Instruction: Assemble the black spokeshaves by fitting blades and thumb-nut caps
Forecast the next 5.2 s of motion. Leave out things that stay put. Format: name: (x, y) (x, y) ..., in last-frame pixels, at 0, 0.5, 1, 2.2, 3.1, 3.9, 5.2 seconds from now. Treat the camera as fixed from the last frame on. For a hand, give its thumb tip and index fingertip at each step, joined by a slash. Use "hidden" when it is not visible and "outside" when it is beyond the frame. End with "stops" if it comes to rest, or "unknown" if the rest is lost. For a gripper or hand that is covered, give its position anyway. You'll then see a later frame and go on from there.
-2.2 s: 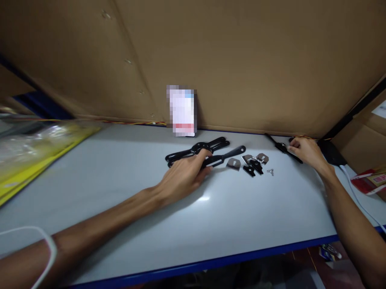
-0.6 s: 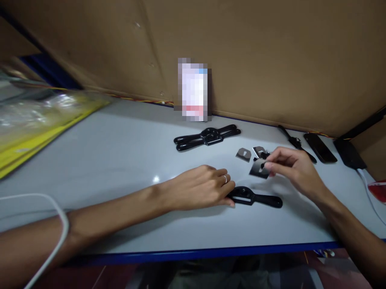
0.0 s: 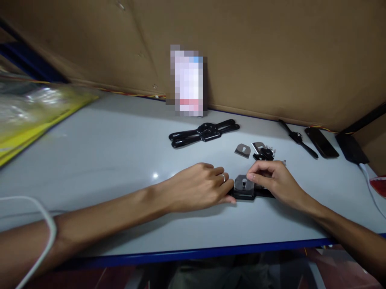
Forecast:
slotted steel blade: (243, 150) (243, 150) (243, 150) (243, 150) (243, 150) (243, 150) (248, 159)
right hand: (247, 176)/(248, 183) (245, 181)/(246, 187) (246, 181)/(246, 188) (292, 145)/(290, 146) (287, 145)/(279, 141) (291, 139)/(296, 148) (260, 162)/(245, 154)

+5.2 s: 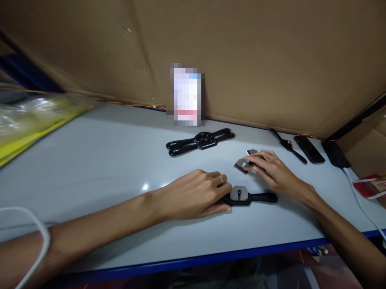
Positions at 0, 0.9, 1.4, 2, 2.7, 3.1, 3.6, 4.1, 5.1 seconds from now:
slotted steel blade: (242, 165) (252, 171) stops
black spokeshave cap: (254, 166) (254, 166) (254, 166) (258, 164) (239, 193) (238, 193) (239, 193) (238, 192) (237, 195)
small silver thumb screw: (276, 168) (276, 168) (276, 168) (276, 168) (276, 168) (275, 166) (261, 169) (242, 187) (238, 191)
right hand: (253, 168)/(240, 161) (279, 171)/(273, 168) (274, 160)/(273, 159) (260, 161)/(262, 166) (270, 154)/(268, 161) (282, 167)/(276, 165) (262, 171)/(253, 170) (246, 189)/(232, 189) (239, 191)/(234, 194)

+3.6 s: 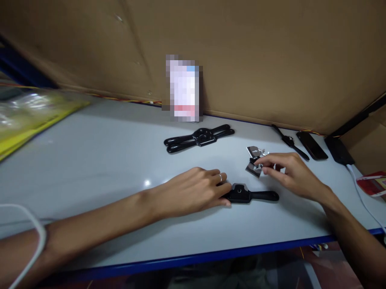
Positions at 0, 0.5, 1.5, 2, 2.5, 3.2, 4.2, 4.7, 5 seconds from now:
small silver thumb screw: (262, 166) (242, 185) (238, 189) (241, 188) (240, 188) (243, 189) (241, 187) stops
right hand: (263, 168)/(254, 167) (246, 186)/(232, 187) (239, 189)/(234, 192) (239, 185)/(238, 188) (241, 185)/(246, 191) (247, 187)/(238, 197) (242, 187)/(247, 196) (245, 182)/(243, 188) (241, 185)/(243, 190)

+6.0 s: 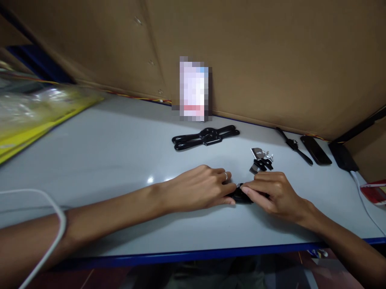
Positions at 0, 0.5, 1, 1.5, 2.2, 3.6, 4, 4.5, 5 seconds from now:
small silver thumb screw: (240, 186) (244, 189) (244, 187) (244, 190) (246, 192) (239, 188) stops
right hand: (245, 187)/(252, 200) (245, 188)/(255, 202) (246, 185)/(252, 198) (255, 179)/(252, 187) (256, 176)/(259, 186) (254, 197)/(244, 189) (253, 198)/(246, 194) (253, 196)/(247, 194) (255, 196)/(252, 197)

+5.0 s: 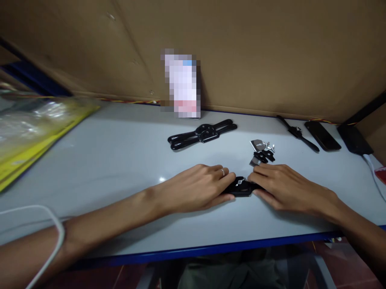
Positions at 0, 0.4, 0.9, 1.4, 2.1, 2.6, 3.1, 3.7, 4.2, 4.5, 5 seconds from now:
left hand: (235, 195)/(224, 186) (234, 196)/(224, 187) (234, 196)/(224, 188) (234, 196)/(224, 189) (227, 184)/(220, 189) (228, 187)/(227, 183) (232, 195)/(225, 185) (232, 191)/(223, 187) (231, 194)/(224, 187) (232, 197)/(223, 187) (234, 197)/(224, 186)
right hand: (257, 189)/(254, 190) (260, 187)/(254, 191) (260, 188)/(254, 191) (258, 188)/(253, 190) (258, 191)/(256, 192) (256, 190)/(254, 188) (257, 191)/(251, 187) (258, 189)/(252, 188) (257, 190)/(251, 188) (257, 190)/(251, 186) (241, 183)/(245, 179)

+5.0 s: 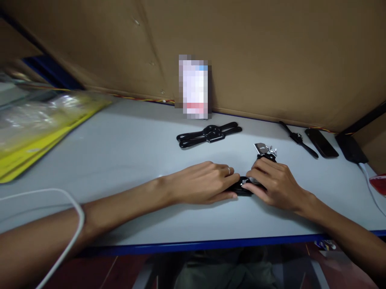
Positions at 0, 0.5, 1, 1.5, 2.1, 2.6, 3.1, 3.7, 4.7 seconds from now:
left hand: (238, 195)/(228, 185) (238, 193)/(229, 185) (238, 193)/(229, 186) (237, 193)/(230, 185) (233, 185)/(227, 186) (233, 196)/(227, 186) (236, 195)/(228, 184) stops
right hand: (245, 182)/(248, 179) (243, 180)/(250, 184) (242, 179)/(250, 183) (242, 179)/(250, 182) (249, 173)/(254, 179) (257, 194)/(256, 186) (259, 189)/(250, 185) stops

